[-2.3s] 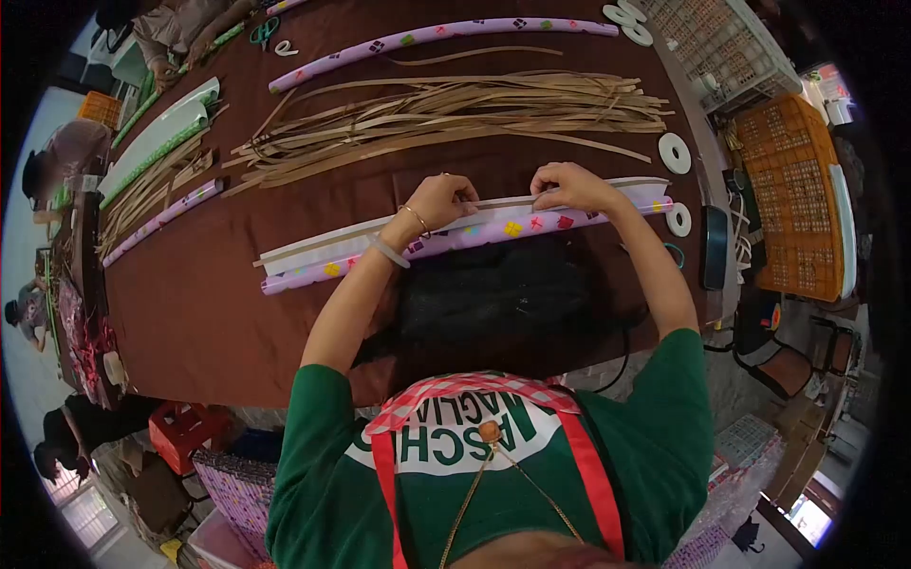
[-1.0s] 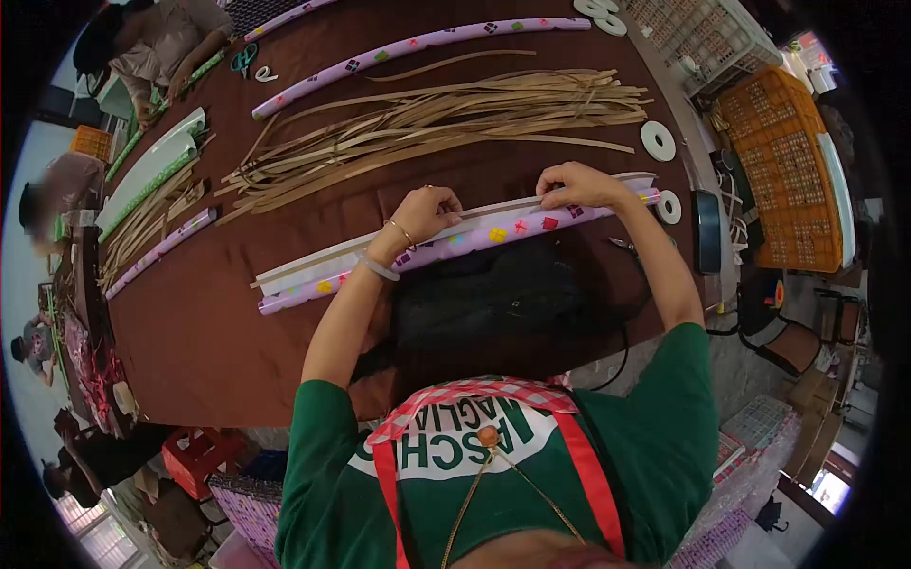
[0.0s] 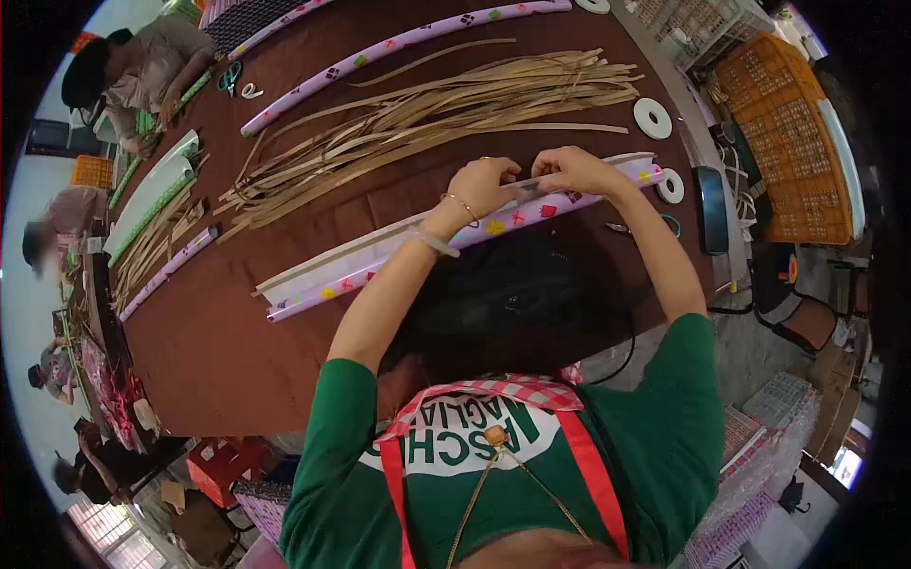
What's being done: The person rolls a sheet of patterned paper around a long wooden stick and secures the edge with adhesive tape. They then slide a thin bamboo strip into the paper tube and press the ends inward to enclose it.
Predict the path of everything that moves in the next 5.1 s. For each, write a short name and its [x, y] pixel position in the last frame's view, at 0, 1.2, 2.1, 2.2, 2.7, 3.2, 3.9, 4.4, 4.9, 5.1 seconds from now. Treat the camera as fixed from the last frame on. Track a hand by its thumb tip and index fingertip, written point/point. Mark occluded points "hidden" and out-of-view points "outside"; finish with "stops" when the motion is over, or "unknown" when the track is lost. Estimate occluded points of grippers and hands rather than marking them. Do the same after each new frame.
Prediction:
purple patterned wrapping paper roll: [470, 230] [473, 232] [489, 226] [492, 224] [480, 226] [445, 240] [414, 242] [410, 241] [456, 233] [436, 239]
thin bamboo strip: [463, 209] [464, 211] [469, 208] [472, 204] [469, 201] [437, 197] stops
left hand: [519, 192]/[513, 172] [523, 195]/[522, 189] [518, 194]/[515, 174] [518, 193]/[512, 172] [514, 188]/[507, 167] [371, 278]/[363, 256] [357, 275]/[351, 265] [357, 274]/[350, 264] [372, 281]/[354, 256] [369, 280]/[352, 265]
right hand: [543, 191]/[540, 183] [545, 198]/[549, 185] [577, 179]/[575, 173] [580, 186]/[580, 172] [577, 220]/[579, 196] [573, 215]/[569, 191] [557, 210]/[546, 190] [542, 218]/[535, 193] [546, 220]/[544, 196] [547, 221]/[544, 195]

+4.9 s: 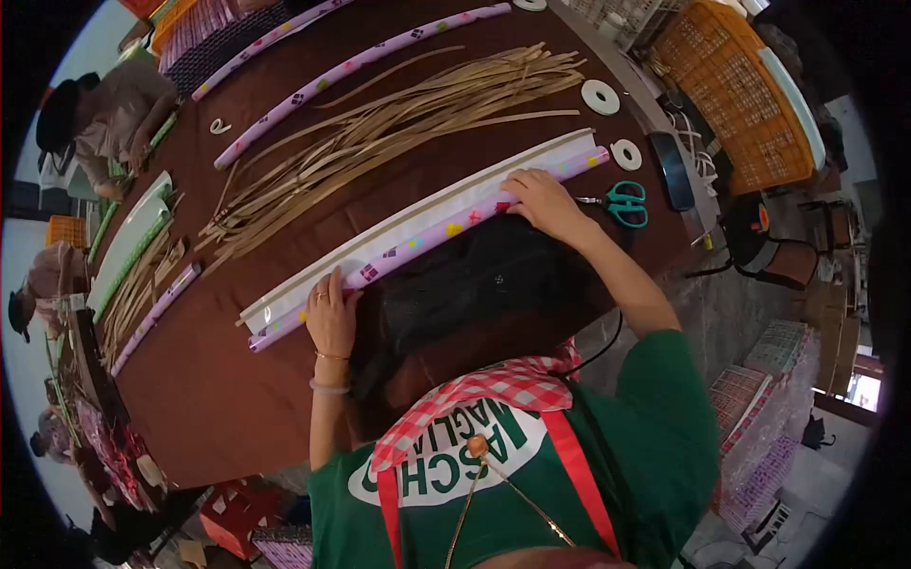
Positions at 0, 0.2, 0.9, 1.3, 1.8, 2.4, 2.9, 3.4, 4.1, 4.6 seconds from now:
purple patterned wrapping paper roll: [431, 235] [414, 243] [314, 294] [301, 302] [299, 305] [321, 281] [298, 307] stops
thin bamboo strip: [421, 208] [421, 208] [343, 232] [319, 251] [307, 264] [305, 267] [291, 283] [286, 288] [282, 294] [279, 298]
left hand: [358, 293]/[338, 271] [356, 293]/[338, 280] [362, 276]/[353, 274] [352, 280]/[347, 280] [351, 283]/[347, 283] stops
right hand: [513, 209]/[508, 187] [514, 210]/[508, 187] [233, 300]/[231, 301] [231, 304]/[227, 311] [233, 309]/[225, 314] [239, 297]/[227, 315] [232, 309]/[220, 313] [234, 311]/[227, 317] [237, 313]/[231, 311] [234, 304]/[230, 311]

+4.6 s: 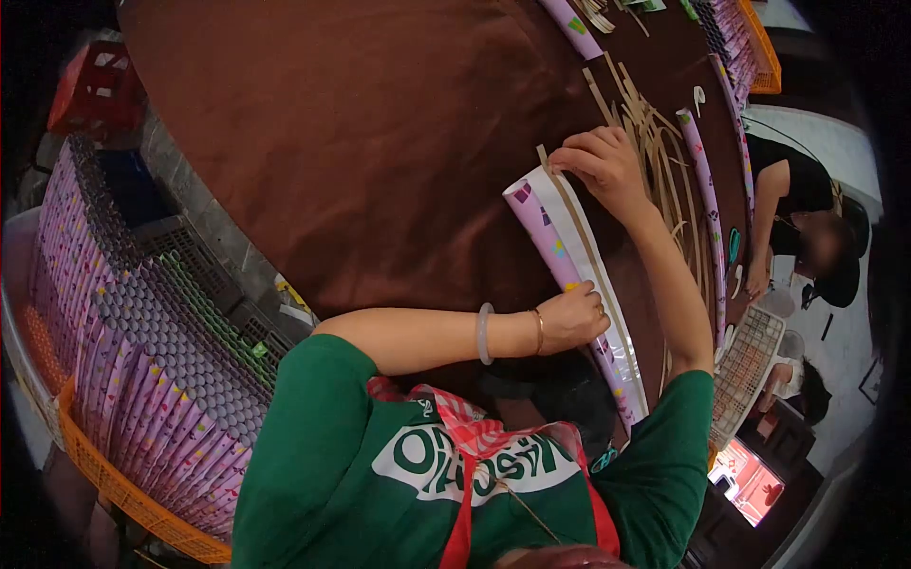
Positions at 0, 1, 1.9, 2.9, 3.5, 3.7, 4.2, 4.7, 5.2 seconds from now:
purple patterned wrapping paper roll: [576, 279] [605, 342] [598, 335] [612, 383] [615, 385] [615, 384] [610, 382] [607, 373] [610, 366]
thin bamboo strip: [591, 259] [627, 323] [609, 306] [621, 368] [620, 361] [620, 360] [612, 356] [601, 343] [600, 340]
left hand: [586, 329]/[585, 324] [589, 329]/[614, 316] [554, 153]/[552, 150] [579, 330]/[599, 321] [580, 331]/[606, 329] stops
right hand: [565, 161]/[562, 157] [600, 360]/[618, 349] [597, 359]/[615, 346] [614, 420]/[627, 414] [641, 423]/[638, 421] [642, 423]/[638, 421] [638, 418]/[634, 420] stops

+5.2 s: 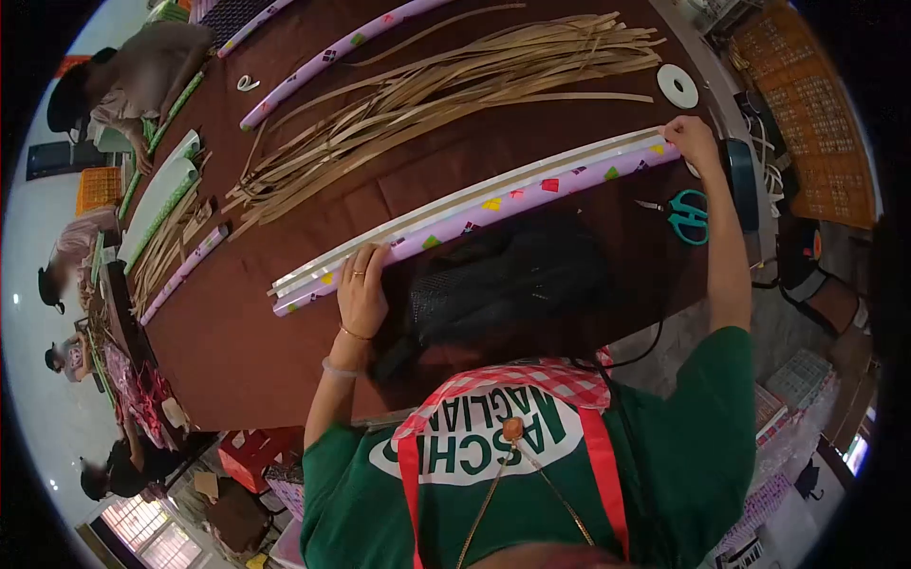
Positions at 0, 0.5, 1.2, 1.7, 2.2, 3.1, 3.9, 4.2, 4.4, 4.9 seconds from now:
purple patterned wrapping paper roll: [484, 208] [479, 212] [497, 202] [488, 208] [483, 210] [485, 205] [467, 213] [466, 213] [467, 214] [469, 201]
left hand: [375, 273]/[385, 245] [377, 267]/[383, 242] [399, 263]/[388, 241] [397, 262]/[386, 243] [396, 259]/[389, 239] [395, 255]/[387, 235] [399, 258]/[389, 230] [420, 250]/[409, 228] [420, 249]/[408, 228] [423, 233]/[417, 203]
right hand: [661, 128]/[669, 133] [662, 128]/[672, 133] [661, 133]/[672, 135] [662, 131]/[674, 134] [666, 128]/[680, 133] [670, 129]/[676, 125] [553, 199]/[546, 174] [554, 196]/[548, 174] [555, 197]/[547, 174] [547, 188]/[544, 165]

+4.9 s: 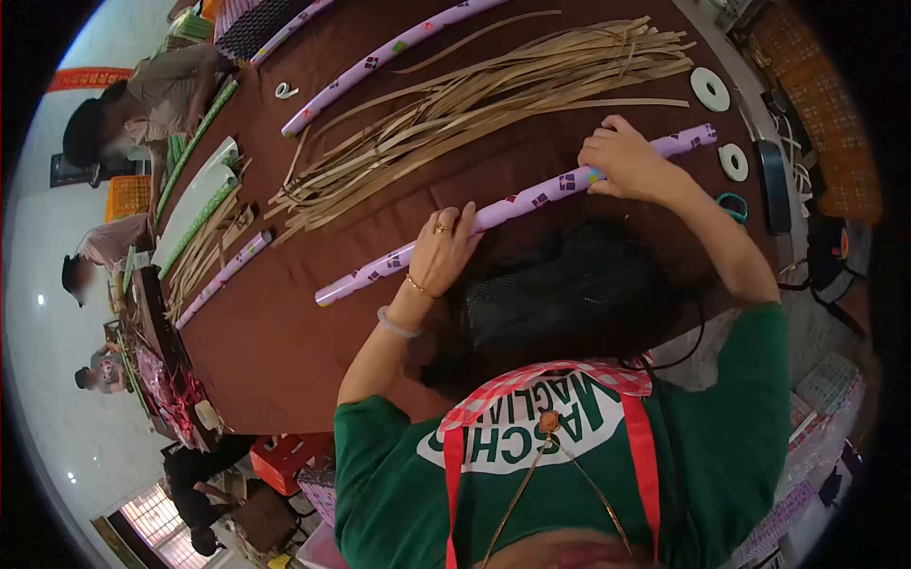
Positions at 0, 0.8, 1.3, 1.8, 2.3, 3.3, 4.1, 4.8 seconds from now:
purple patterned wrapping paper roll: [520, 203] [517, 214] [492, 194] [490, 205] [498, 213] [512, 190] [510, 190] [504, 200]
left hand: [474, 236]/[469, 206] [491, 251]/[487, 226] [492, 221]/[497, 215] [495, 240]/[496, 233] [502, 274]/[479, 245] [506, 227]/[508, 237] [507, 219]/[507, 221] [522, 239]/[508, 228]
right hand: [593, 190]/[590, 167] [614, 113]/[593, 92] [526, 184]/[517, 148] [521, 248]/[538, 182] [535, 234]/[539, 179] [513, 181]/[508, 145] [514, 195]/[500, 172] [517, 200]/[495, 179]

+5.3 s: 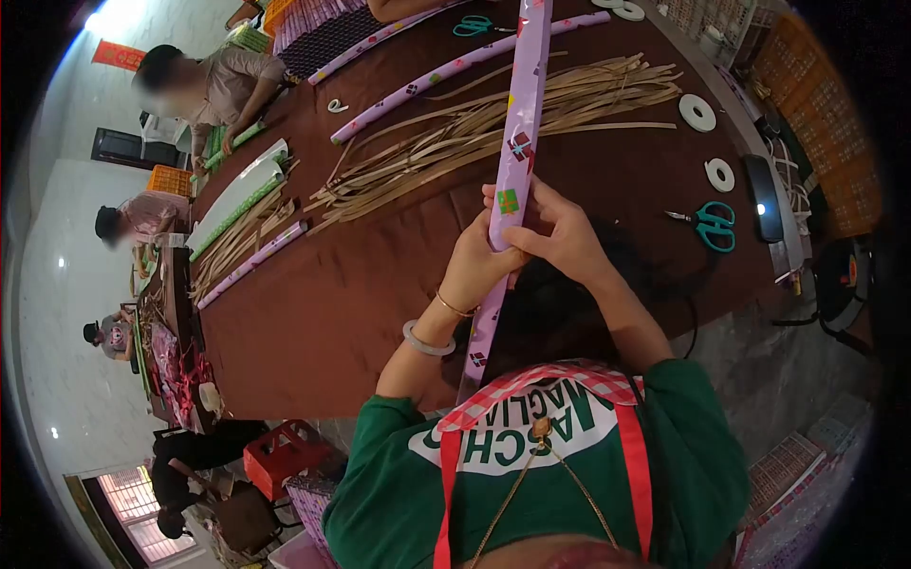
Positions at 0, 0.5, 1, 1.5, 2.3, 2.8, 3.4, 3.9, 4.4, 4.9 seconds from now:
purple patterned wrapping paper roll: [510, 203] [514, 207] [497, 205] [495, 198] [494, 199] [495, 216] [494, 218] [485, 222] [502, 234] [524, 240]
left hand: [528, 246]/[518, 225] [523, 230]/[520, 221] [514, 226]/[496, 214] [511, 224]/[489, 212] [510, 237]/[490, 227] [514, 256]/[506, 238] [511, 256]/[506, 241] [495, 258]/[476, 244] [517, 273]/[502, 264] [524, 297]/[514, 284]
right hand: [513, 226]/[503, 177] [533, 246]/[517, 175] [493, 261]/[513, 179] [502, 243]/[531, 159] [522, 195]/[554, 131] [520, 209]/[540, 155] [535, 191]/[537, 149] [491, 175]/[527, 110] [567, 122]/[556, 99] [604, 118]/[562, 101]

